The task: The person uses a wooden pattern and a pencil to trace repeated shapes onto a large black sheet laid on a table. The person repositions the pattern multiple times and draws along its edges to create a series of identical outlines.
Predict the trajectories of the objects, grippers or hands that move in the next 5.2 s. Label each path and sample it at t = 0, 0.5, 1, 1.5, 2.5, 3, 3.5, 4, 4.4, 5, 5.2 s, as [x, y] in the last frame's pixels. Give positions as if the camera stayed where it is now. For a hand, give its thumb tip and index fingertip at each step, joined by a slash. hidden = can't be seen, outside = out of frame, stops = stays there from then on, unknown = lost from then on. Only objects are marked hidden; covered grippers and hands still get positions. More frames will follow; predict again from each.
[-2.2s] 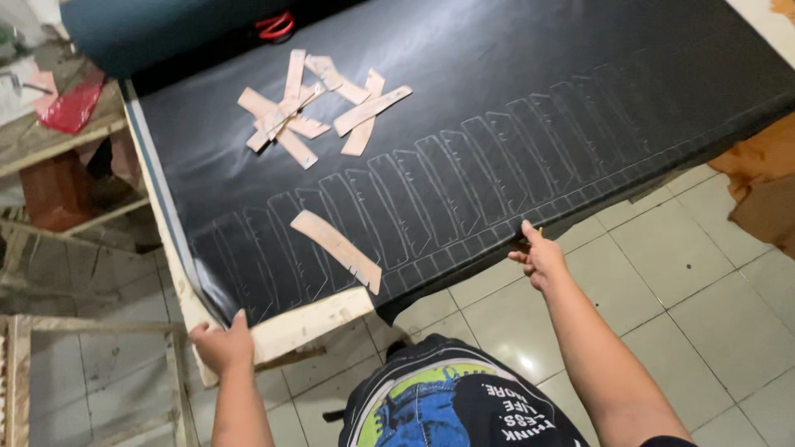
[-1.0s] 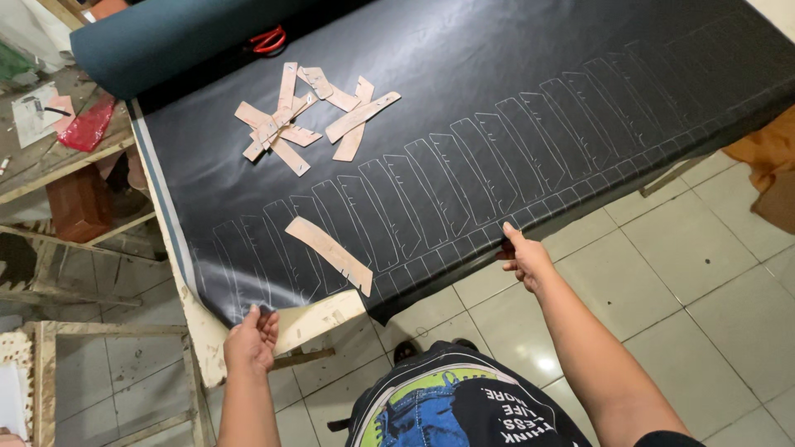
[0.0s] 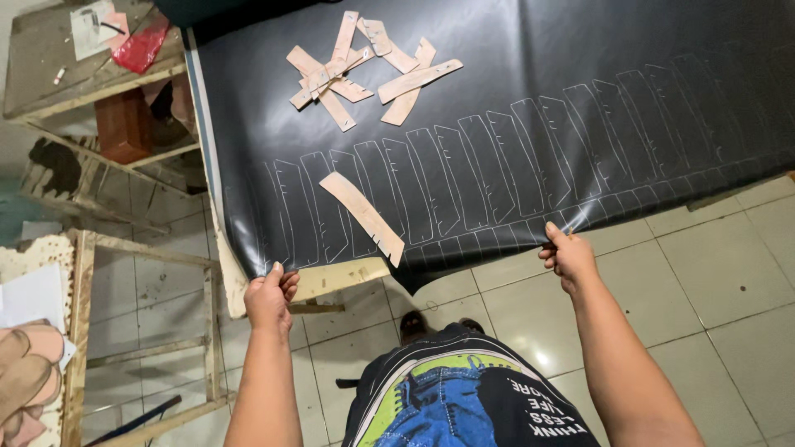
large black sheet: [478, 130] [486, 135] [473, 139] [474, 132] [449, 113] [424, 118] stops
curved notched wooden pattern: [365, 215] [365, 215] [365, 215] [365, 215] [369, 196] [362, 178] [235, 67] [222, 129] [201, 123] stops
thin pencil: hidden hidden hidden hidden hidden hidden hidden [314, 152] [304, 157] stops
left hand: [277, 262]/[279, 272] [290, 291]/[298, 300] [301, 299]/[308, 309] [310, 300]/[318, 309] [323, 299]/[331, 309] [306, 295]/[295, 297] [289, 203]/[277, 180] [273, 180]/[263, 153] [272, 180]/[260, 150] [273, 184]/[267, 157] [272, 190]/[264, 155]
right hand: [547, 219]/[544, 241] [560, 235]/[558, 255] [566, 244]/[565, 266] [578, 241]/[578, 264] [384, 228]/[374, 204] [384, 199]/[388, 180] [329, 87]/[323, 85] [298, 170]/[311, 155] [294, 171]/[294, 158] [290, 177]/[287, 158] [290, 177]/[288, 158]

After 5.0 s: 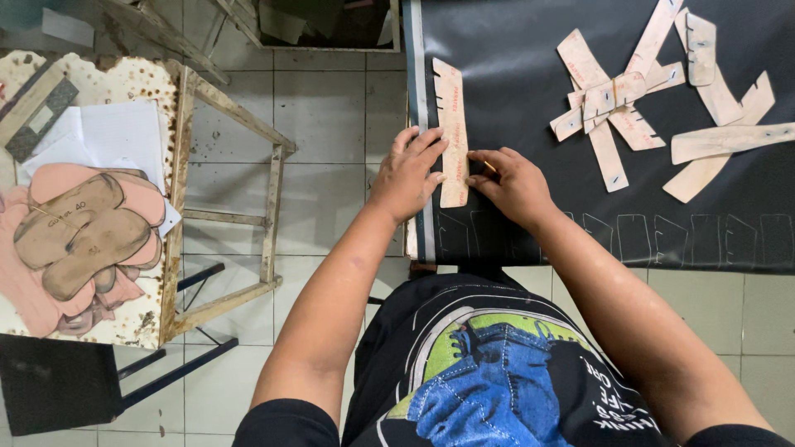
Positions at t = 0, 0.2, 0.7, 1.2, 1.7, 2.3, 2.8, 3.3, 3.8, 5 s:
curved notched wooden pattern: [452, 132] [453, 133] [455, 130] [454, 130] [454, 131] [454, 130] [456, 130] [462, 123] [471, 117] [443, 97]
thin pencil: [489, 166] [490, 167] [491, 165] [489, 167] [488, 168] [489, 169] [490, 168] [494, 153] [457, 170] [425, 71]
left hand: [441, 178]/[445, 143] [440, 187]/[445, 142] [442, 183]/[448, 140] [442, 184]/[445, 142] [441, 184]/[446, 140] [443, 184]/[453, 150] [445, 183]/[454, 148] [441, 175]/[456, 159] [520, 207]/[514, 182] [475, 138]/[443, 108]
right hand: [470, 181]/[472, 154] [470, 182]/[472, 154] [474, 179]/[472, 150] [473, 179]/[471, 149] [472, 181]/[471, 149] [473, 181]/[472, 150] [475, 179]/[473, 149] [483, 171]/[481, 148] [457, 163]/[457, 161] [429, 66]/[433, 65]

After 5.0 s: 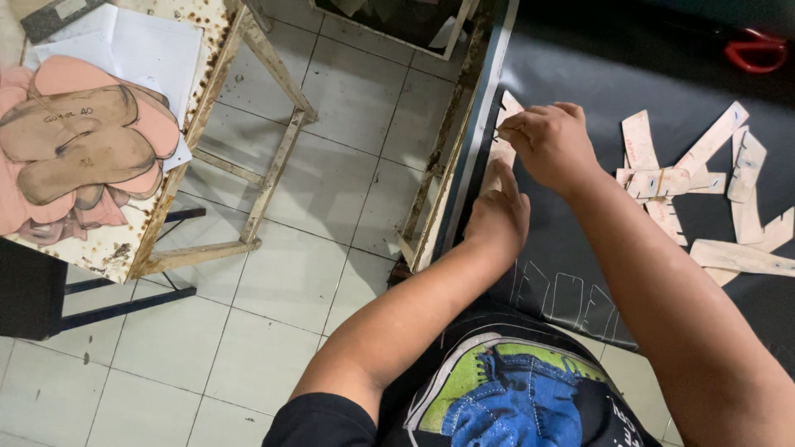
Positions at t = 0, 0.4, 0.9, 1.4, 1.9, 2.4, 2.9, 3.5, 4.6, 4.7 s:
curved notched wooden pattern: [502, 156] [496, 148] [496, 148] [497, 147] [495, 147] [493, 157] [490, 157] [493, 160] [496, 143] [549, 164]
thin pencil: [499, 134] [494, 122] [499, 100] [502, 93] [506, 79] [523, 107] [491, 224] [475, 236] hidden hidden
left hand: [519, 205]/[497, 167] [516, 182]/[489, 148] [507, 178]/[489, 152] [493, 184]/[500, 135] [486, 184]/[497, 146] [479, 169]/[496, 128] [468, 192]/[482, 155] [473, 200]/[488, 155] [468, 195]/[464, 179] [485, 184]/[486, 180]
right hand: [507, 132]/[508, 131] [500, 116]/[500, 113] [504, 99]/[505, 95] [511, 89]/[513, 84] [511, 75]/[512, 70] [528, 102]/[530, 98] [496, 231]/[495, 227] [481, 244]/[482, 236] [575, 185]/[574, 184] [570, 184]/[549, 197]

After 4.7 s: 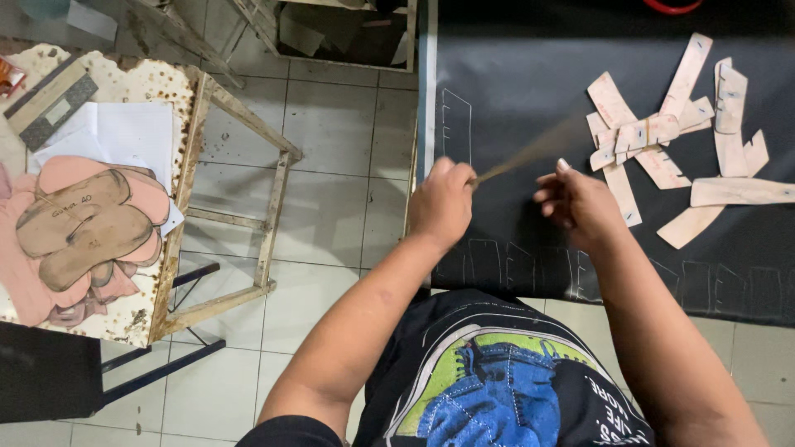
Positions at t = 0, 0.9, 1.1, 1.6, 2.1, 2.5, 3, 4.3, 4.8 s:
curved notched wooden pattern: [528, 151] [487, 158] stops
thin pencil: hidden [508, 189] [509, 190] [511, 190] [511, 191] [512, 191] [510, 190] [508, 191] [493, 148]
left hand: [471, 185]/[471, 181] [471, 195]/[474, 151] [470, 195]/[475, 152] [475, 196]/[477, 151] [474, 202]/[478, 151] [476, 202]/[479, 151] [472, 215]/[475, 152] [473, 214]/[479, 164] [510, 217]/[501, 175]
right hand: [558, 166]/[541, 183] [497, 204]/[500, 177] [499, 212]/[499, 175] [500, 212]/[501, 174] [499, 211]/[501, 175] [500, 212]/[502, 174] [497, 220]/[502, 173] [496, 223]/[500, 178] [501, 157]/[500, 150]

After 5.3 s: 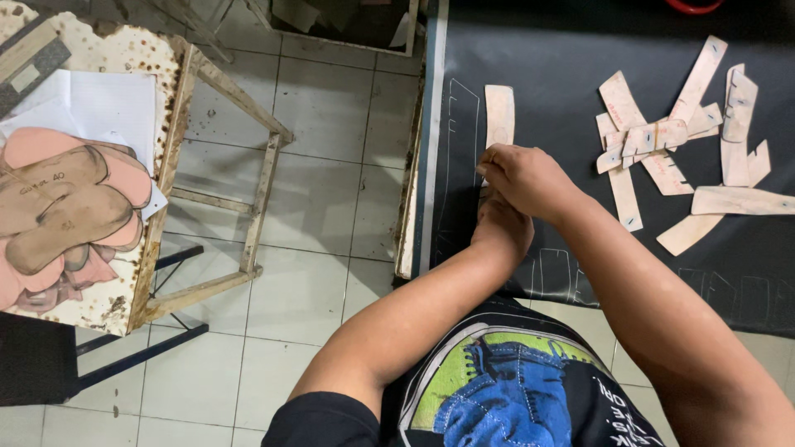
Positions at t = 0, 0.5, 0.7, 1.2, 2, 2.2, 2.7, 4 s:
curved notched wooden pattern: [498, 142] [506, 152] [506, 150] [509, 150] [508, 159] stops
thin pencil: [482, 170] [499, 82] [501, 77] [526, 77] [521, 221] [518, 226] [496, 240] [505, 190]
left hand: [512, 227]/[507, 205] [511, 210]/[512, 187] [510, 207]/[510, 187] [514, 194]/[512, 183] [496, 209]/[502, 173] [497, 210]/[502, 170] [498, 210]/[503, 174] [500, 172]/[506, 176]
right hand: [480, 169]/[485, 165] [496, 76]/[502, 75] [500, 70]/[503, 68] [531, 72]/[532, 69] [528, 228]/[529, 219] [526, 232]/[527, 224] [504, 250]/[501, 241] [512, 193]/[516, 186]

